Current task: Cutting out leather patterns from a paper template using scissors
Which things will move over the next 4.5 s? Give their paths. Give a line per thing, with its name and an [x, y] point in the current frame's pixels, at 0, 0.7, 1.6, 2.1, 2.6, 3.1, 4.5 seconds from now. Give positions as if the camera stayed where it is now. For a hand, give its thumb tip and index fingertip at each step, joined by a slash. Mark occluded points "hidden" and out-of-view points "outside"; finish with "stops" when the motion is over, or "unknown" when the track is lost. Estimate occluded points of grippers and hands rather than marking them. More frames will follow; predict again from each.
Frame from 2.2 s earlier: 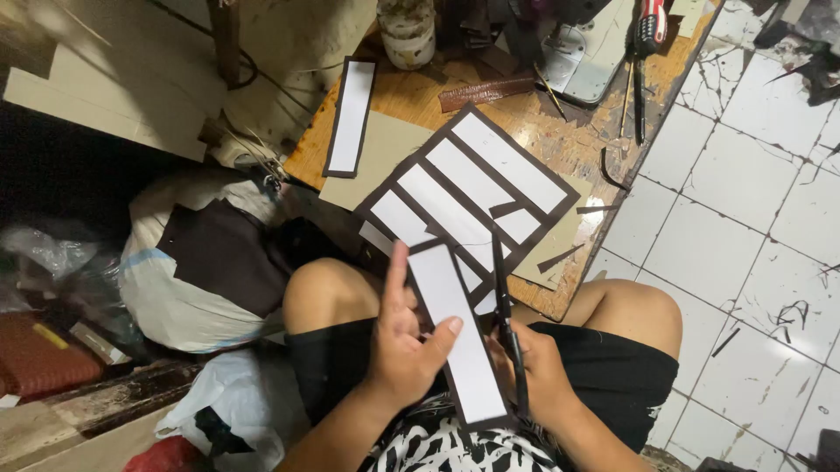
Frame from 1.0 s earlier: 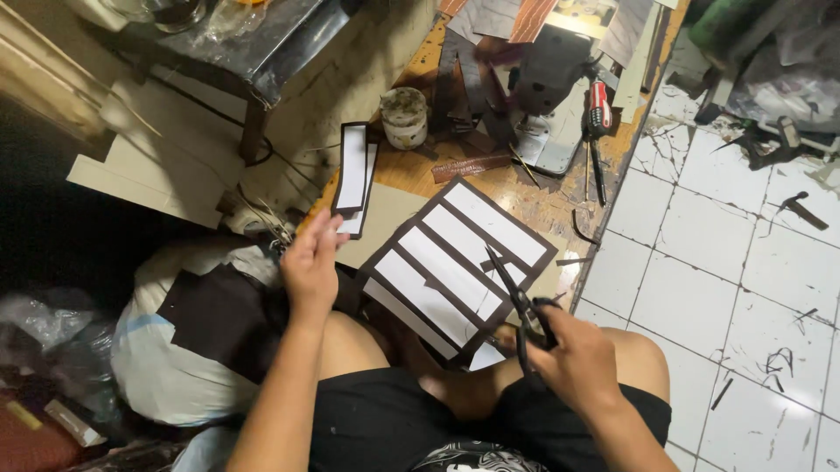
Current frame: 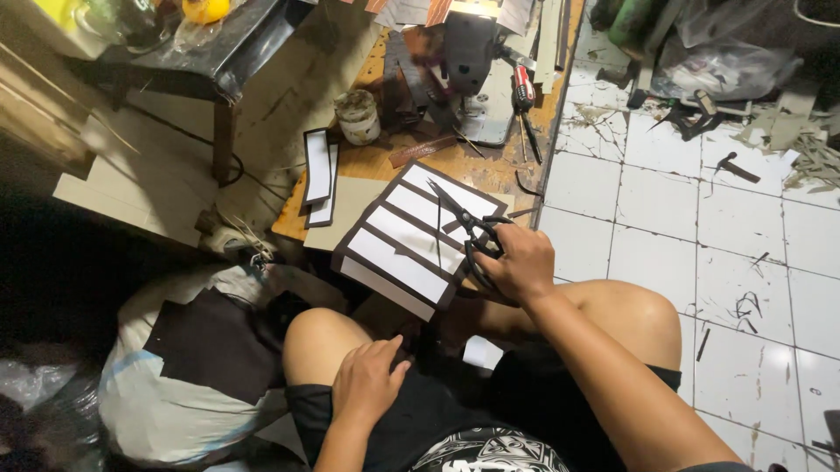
large black scissors: [469, 223] [464, 223] [463, 222] [466, 223] [465, 221] [468, 222] [466, 356]
left hand: [405, 365]/[399, 340] [351, 363]/[348, 358] [442, 397]/[431, 351] [473, 349]/[456, 320] [475, 391]/[468, 382] [477, 377]/[461, 377] [378, 309]/[343, 291]
right hand: [473, 248]/[496, 246] [472, 250]/[494, 246] [470, 249]/[495, 248] [471, 253]/[497, 243] [469, 252]/[497, 242] [472, 253]/[499, 242] [478, 381]/[471, 376]

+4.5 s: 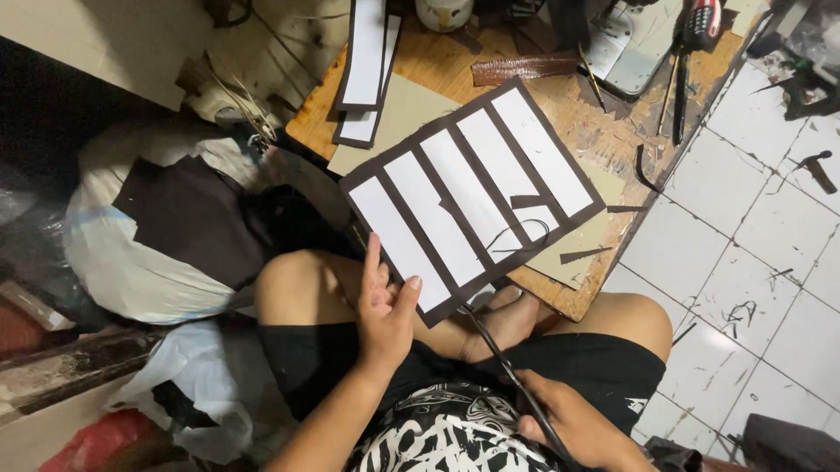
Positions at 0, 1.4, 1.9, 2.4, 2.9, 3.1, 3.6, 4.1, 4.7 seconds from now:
large black scissors: [505, 367] [484, 348] [487, 349] [476, 336] [476, 331] [473, 325] [467, 315] [466, 315] [582, 341]
left hand: [413, 279]/[373, 240] [432, 300]/[409, 261] [433, 300]/[410, 260] [432, 302]/[409, 262] [417, 279]/[387, 238] [417, 280]/[388, 240] [420, 282]/[389, 240] [420, 281]/[391, 240] [412, 280]/[385, 241]
right hand: [522, 420]/[499, 380] [490, 385]/[495, 383] [489, 386]/[508, 389] [475, 369]/[487, 368] [479, 369]/[501, 373] [473, 362]/[501, 366] [469, 353]/[456, 335] [464, 352]/[480, 353] [592, 384]/[614, 373]

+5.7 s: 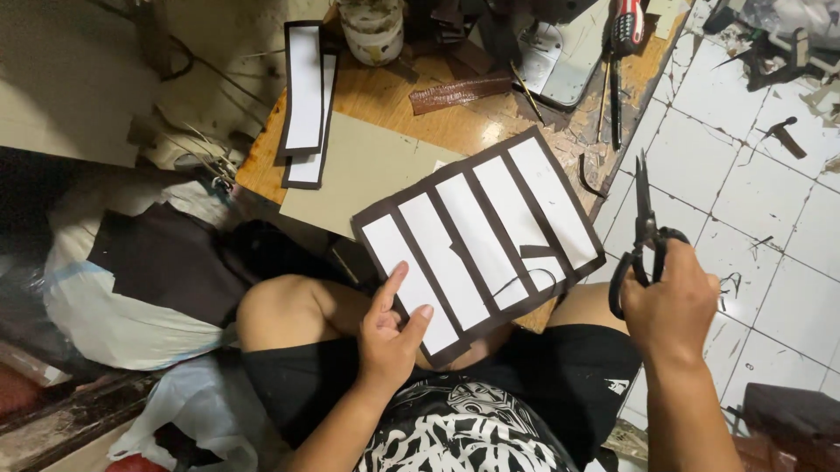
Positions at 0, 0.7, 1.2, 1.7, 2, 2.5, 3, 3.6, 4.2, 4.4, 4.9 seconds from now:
large black scissors: [646, 229] [498, 374] [469, 357] [468, 356] [466, 354] [459, 347] [490, 366] [442, 324] [443, 323] [440, 318] [436, 314]
left hand: [425, 309]/[401, 266] [413, 311]/[392, 272] [419, 319]/[396, 278] [419, 319]/[396, 278] [419, 320]/[396, 279] [419, 322]/[396, 281] [400, 306]/[379, 266] [404, 314]/[383, 273] stops
right hand: [635, 269]/[654, 253] [521, 412]/[506, 418] [475, 383]/[467, 388] [475, 388]/[471, 391] [470, 383]/[479, 396] [463, 375]/[478, 384] [503, 389]/[502, 409] [444, 352]/[467, 363] [441, 351]/[469, 363] [434, 340]/[457, 355] [430, 336]/[458, 347]

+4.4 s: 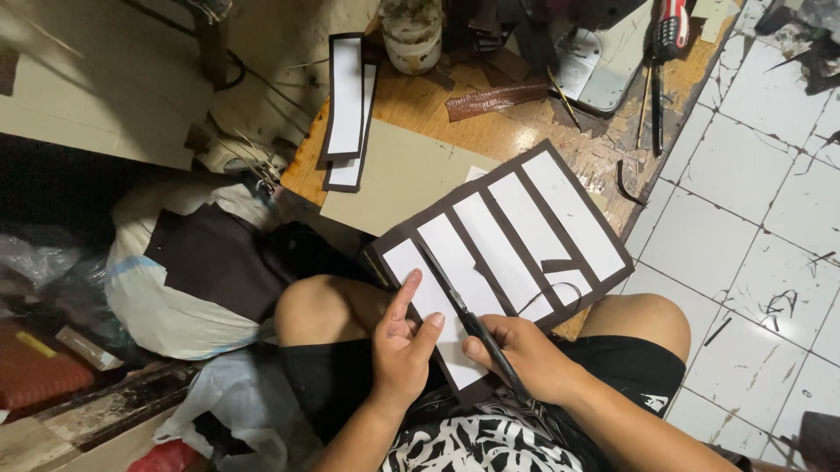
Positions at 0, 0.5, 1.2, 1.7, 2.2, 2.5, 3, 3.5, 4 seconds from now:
large black scissors: [470, 320] [466, 316] [455, 299] [476, 299] [509, 373] [512, 368] [512, 360] [508, 349] [503, 347]
dark leather sheet with white paper templates: [501, 260] [501, 258] [505, 260] [519, 243] stops
leather strip with white paper template: hidden hidden hidden [393, 324] [377, 369] [379, 376] [379, 373] stops
left hand: [437, 317]/[415, 274] [436, 317]/[415, 274] [440, 319]/[418, 277] [399, 302]/[399, 279] [403, 351]/[436, 302] [406, 361]/[441, 315] [408, 356]/[442, 311] [415, 356]/[443, 308] [417, 357]/[446, 311]
right hand: [465, 341]/[487, 358] [460, 337]/[488, 350] [445, 320]/[470, 335] [482, 320]/[463, 333] [530, 447]/[480, 360] [534, 440]/[502, 367] [541, 432]/[498, 358] [538, 430]/[498, 367] [526, 421]/[503, 373]

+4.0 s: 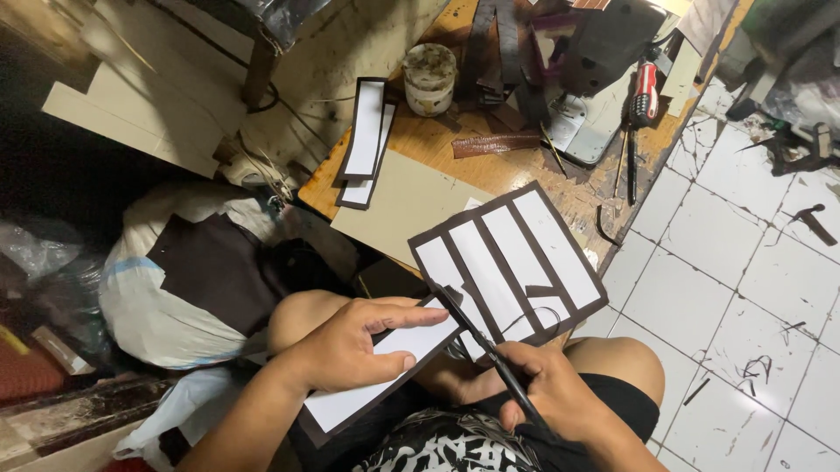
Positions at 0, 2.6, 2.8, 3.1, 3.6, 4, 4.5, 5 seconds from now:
large black scissors: [491, 351] [552, 310] [557, 328] [567, 346] [520, 338] [523, 340] [524, 339] [533, 336]
leather strip with white paper template: [381, 366] hidden [400, 241] [415, 247] [412, 267] [413, 269] [416, 268] [424, 280]
right hand: [508, 413]/[489, 381] [547, 376]/[543, 316] [533, 393]/[546, 336] [558, 398]/[523, 357] [512, 400]/[497, 368] [516, 400]/[504, 375] [507, 390]/[515, 384] [524, 384]/[512, 373]

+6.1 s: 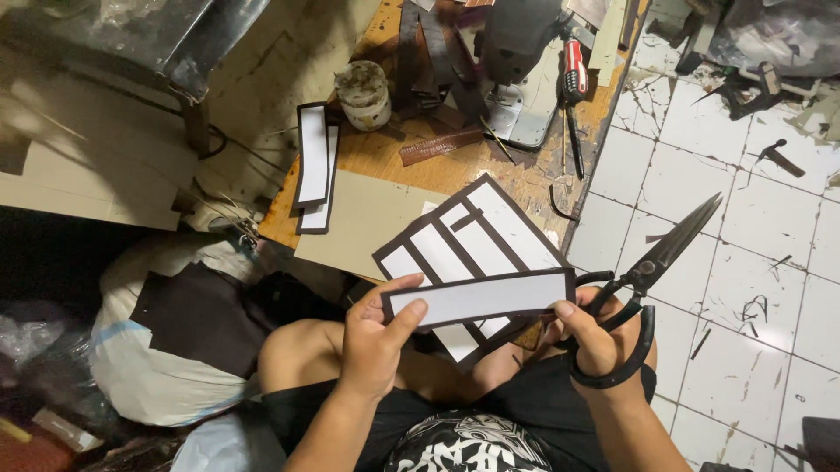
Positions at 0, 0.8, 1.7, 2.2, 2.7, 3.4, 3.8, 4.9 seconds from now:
large black scissors: [643, 275] [512, 330] [480, 350] [480, 344] [486, 346] [481, 347] [483, 349] [487, 342]
leather strip with white paper template: [478, 299] [376, 245] [395, 244] [392, 243] [416, 261] [414, 280] [427, 294] [433, 287]
left hand: [422, 305]/[420, 281] [410, 296]/[389, 252] [433, 312]/[405, 254] [434, 311]/[403, 253] [452, 328]/[430, 268] [439, 317]/[420, 267] [450, 332]/[436, 278] [454, 321]/[439, 268]
right hand: [560, 304]/[560, 313] [517, 382]/[500, 372] [489, 416]/[491, 393] [495, 414]/[514, 400] [496, 406]/[495, 388] [490, 407]/[500, 400] [490, 408]/[468, 385] [495, 392]/[478, 384]

